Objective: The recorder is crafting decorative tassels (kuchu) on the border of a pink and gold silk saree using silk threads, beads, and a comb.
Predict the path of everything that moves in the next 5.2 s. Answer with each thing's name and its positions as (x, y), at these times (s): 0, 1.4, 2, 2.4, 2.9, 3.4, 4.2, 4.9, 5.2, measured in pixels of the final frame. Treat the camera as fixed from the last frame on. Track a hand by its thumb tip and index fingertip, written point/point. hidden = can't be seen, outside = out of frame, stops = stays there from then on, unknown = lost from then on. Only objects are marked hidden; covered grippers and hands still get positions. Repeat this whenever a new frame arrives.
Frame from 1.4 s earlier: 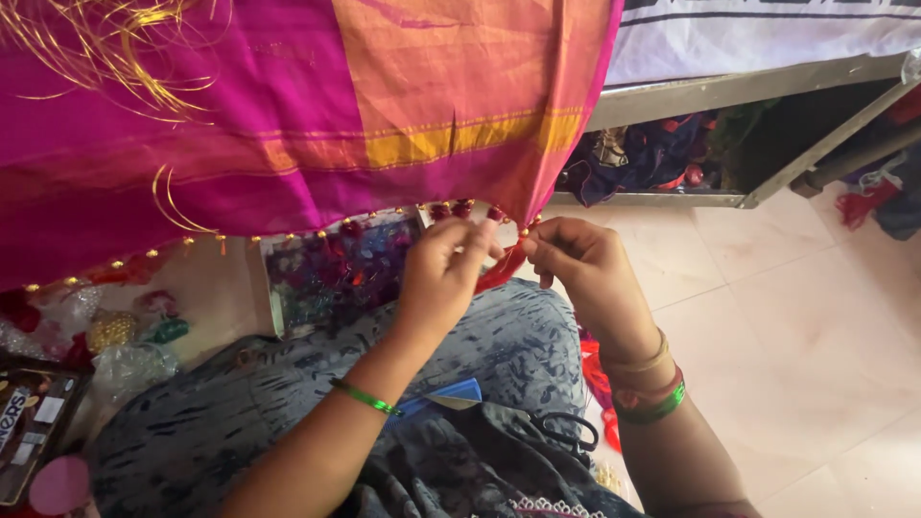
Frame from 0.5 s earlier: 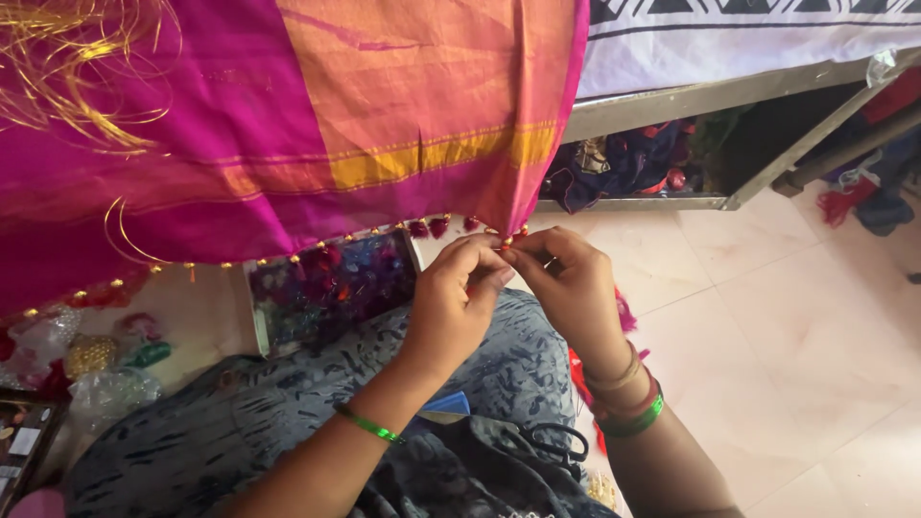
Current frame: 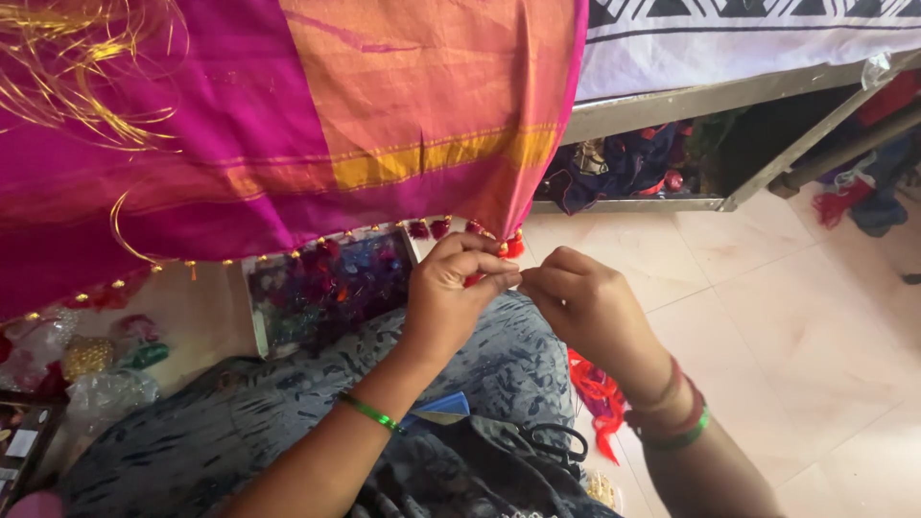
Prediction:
red silk thread bundle: (489, 265) (491, 289) (511, 262) (514, 267) (506, 270) (521, 257) (516, 269) (523, 251) (526, 273)
left hand: (515, 278)/(510, 266) (509, 269)/(508, 268) (519, 292)/(513, 282) (506, 266)/(520, 238) (497, 252)/(492, 253) (509, 258)/(504, 262) (520, 260)/(516, 259) (528, 270)/(522, 264) (523, 260)/(517, 261)
right hand: (527, 288)/(528, 279) (519, 276)/(517, 253) (544, 242)/(552, 237) (532, 273)/(528, 265) (540, 270)/(520, 256) (545, 264)/(540, 254) (536, 256)/(538, 236) (539, 291)/(536, 262) (563, 263)/(565, 259)

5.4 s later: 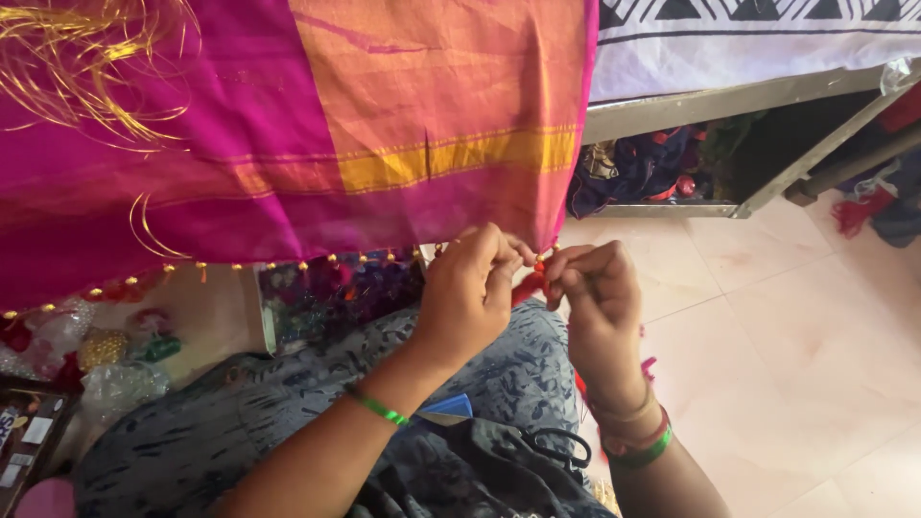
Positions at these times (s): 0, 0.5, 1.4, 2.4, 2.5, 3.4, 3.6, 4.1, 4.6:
black-handled scissors: (515, 436) (515, 436) (551, 450) (620, 336) (631, 334) (622, 277) (605, 264) (584, 255) (569, 392)
red silk thread bundle: (527, 285) (523, 270) (505, 248) (503, 247) (504, 235) (504, 250) (512, 230) (505, 273) (475, 280)
left hand: (515, 254)/(508, 261) (519, 294)/(519, 291) (513, 269)/(508, 262) (501, 246)/(503, 238) (495, 232)/(489, 213) (514, 234)/(518, 234) (512, 238)/(518, 237) (510, 245)/(523, 254) (480, 253)/(489, 261)
right hand: (567, 267)/(574, 270) (522, 320)/(519, 312) (597, 485)/(586, 473) (635, 402)/(648, 391) (650, 400)/(664, 388) (642, 353)/(668, 316) (624, 335)/(664, 303) (621, 320)/(641, 286) (591, 437)/(576, 405)

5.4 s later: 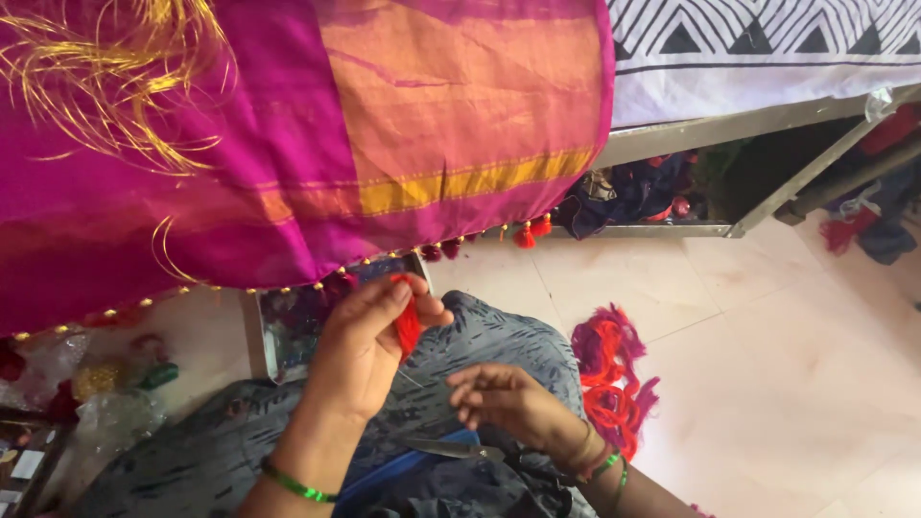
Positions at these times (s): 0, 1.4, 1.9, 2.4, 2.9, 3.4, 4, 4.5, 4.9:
red silk thread bundle: (407, 317) (370, 371) (582, 355) (537, 374) (514, 394) (663, 335) (569, 361) (556, 369) (550, 327)
pink and gold silk saree: (299, 141) (299, 141) (299, 141) (299, 141) (299, 141) (299, 141) (307, 142) (314, 147) (313, 159)
left hand: (401, 287)/(425, 289) (434, 364)/(424, 364) (462, 402)/(443, 381) (476, 416)/(451, 414) (543, 409)/(535, 368) (474, 338)/(460, 333) (496, 254)/(490, 246) (502, 271)/(503, 270) (529, 300)/(531, 293)
right hand: (472, 396)/(452, 381) (449, 320)/(454, 318) (547, 356)/(547, 346) (664, 315)/(656, 311) (523, 372)/(527, 365) (754, 299)/(752, 301) (617, 329)/(619, 324) (591, 331)/(591, 322) (577, 305)/(561, 287)

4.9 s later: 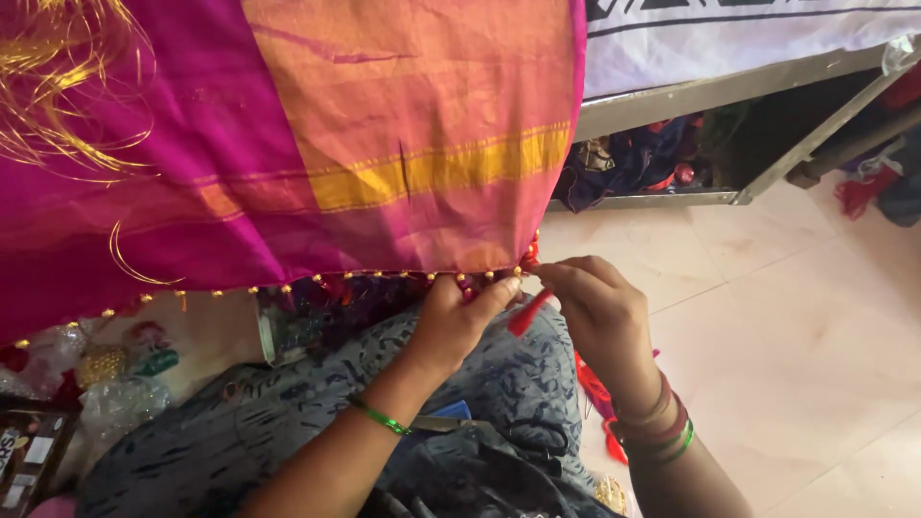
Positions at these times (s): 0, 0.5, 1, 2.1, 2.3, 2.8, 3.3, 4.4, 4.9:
red silk thread bundle: (531, 309) (523, 281) (522, 275) (513, 274) (512, 273) (504, 276) (507, 300) (512, 308) (540, 250)
pink and gold silk saree: (288, 147) (280, 155) (280, 157) (280, 144) (273, 142) (274, 136) (277, 138) (268, 145) (265, 156)
left hand: (512, 282)/(514, 276) (507, 297)/(505, 292) (506, 298)/(508, 295) (505, 290)/(507, 297) (509, 288)/(506, 286) (484, 273)/(481, 265) (510, 256)/(521, 261) (514, 253)/(528, 261) (504, 274)/(521, 290)
right hand: (559, 286)/(540, 269) (548, 277)/(527, 267) (547, 276)/(526, 266) (522, 294)/(511, 283) (547, 276)/(542, 270) (535, 278)/(535, 262) (542, 279)/(539, 257) (548, 259)/(554, 258) (654, 159)/(673, 168)

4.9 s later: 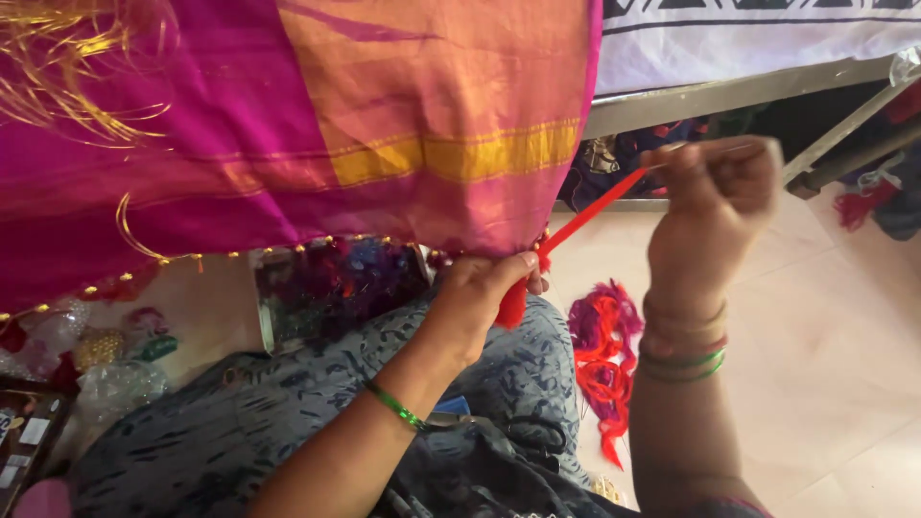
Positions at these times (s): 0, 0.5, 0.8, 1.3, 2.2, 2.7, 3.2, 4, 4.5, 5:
red silk thread bundle: (564, 233) (608, 209) (620, 267) (498, 300) (520, 276) (500, 309) (511, 296) (497, 316) (506, 269) (491, 290)
pink and gold silk saree: (295, 129) (284, 127) (286, 122) (289, 116) (277, 103) (281, 107) (296, 108) (292, 110) (294, 109) (305, 118)
left hand: (526, 256)/(541, 273) (512, 252)/(533, 261) (508, 267)/(519, 264) (505, 264)/(522, 269) (518, 257)/(529, 258) (501, 288)/(494, 281) (513, 256)/(523, 262) (522, 259)/(534, 261) (510, 251)/(522, 253) (510, 250)/(518, 261)
right hand: (685, 144)/(704, 154) (772, 141)/(788, 159) (786, 239)/(778, 240) (542, 355)/(513, 361) (519, 278)/(513, 262) (513, 251)/(498, 262) (527, 279)/(527, 273) (523, 272)/(499, 279) (491, 399)/(489, 379) (447, 428)/(443, 417)

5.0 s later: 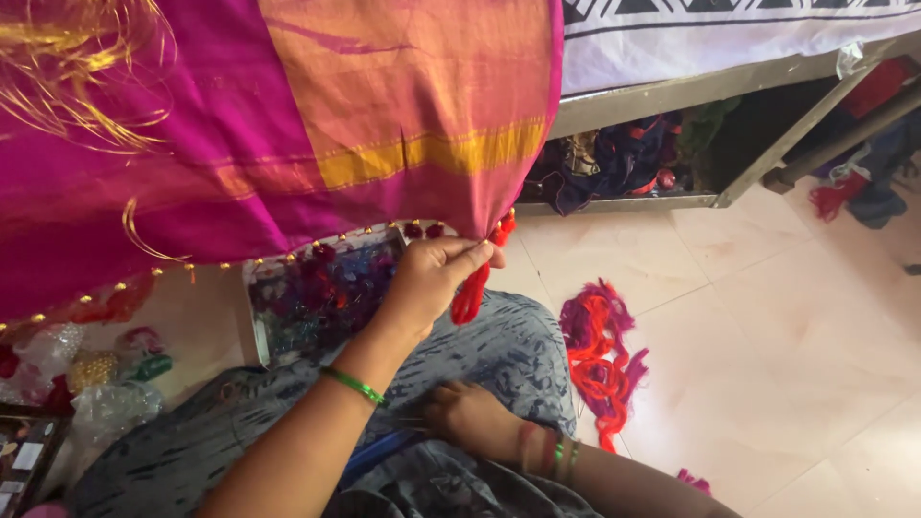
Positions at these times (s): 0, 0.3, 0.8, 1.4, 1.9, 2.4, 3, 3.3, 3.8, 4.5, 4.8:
blue plastic comb: (377, 452) (340, 468) (562, 280) (563, 306) (560, 305) (565, 308) (566, 256) (556, 300) (606, 284) (604, 278) (588, 292)
red silk thread bundle: (471, 291) (473, 267) (457, 299) (467, 293) (470, 288) (475, 278) (471, 286) (470, 281) (470, 279) (463, 262) (465, 239)
pink and gold silk saree: (276, 129) (258, 139) (248, 145) (242, 118) (251, 122) (256, 117) (260, 127) (258, 131) (263, 128) (277, 139) (294, 125)
left hand: (487, 250)/(496, 261) (483, 245)/(494, 261) (483, 255)/(494, 263) (480, 248)/(489, 261) (476, 249)/(487, 262) (478, 246)/(490, 263) (478, 243)/(484, 251) (476, 241)/(486, 254) (480, 262)/(498, 252) (469, 242)/(484, 249) (446, 244)/(435, 230)
right hand: (437, 432)/(433, 421) (372, 474)/(332, 461) (538, 315)/(499, 294) (555, 306)/(519, 293) (549, 306)/(512, 323) (551, 311)/(520, 327) (551, 268)/(525, 262) (549, 307)/(518, 303) (568, 279)/(595, 271) (597, 290)/(603, 268) (591, 299)/(597, 274)

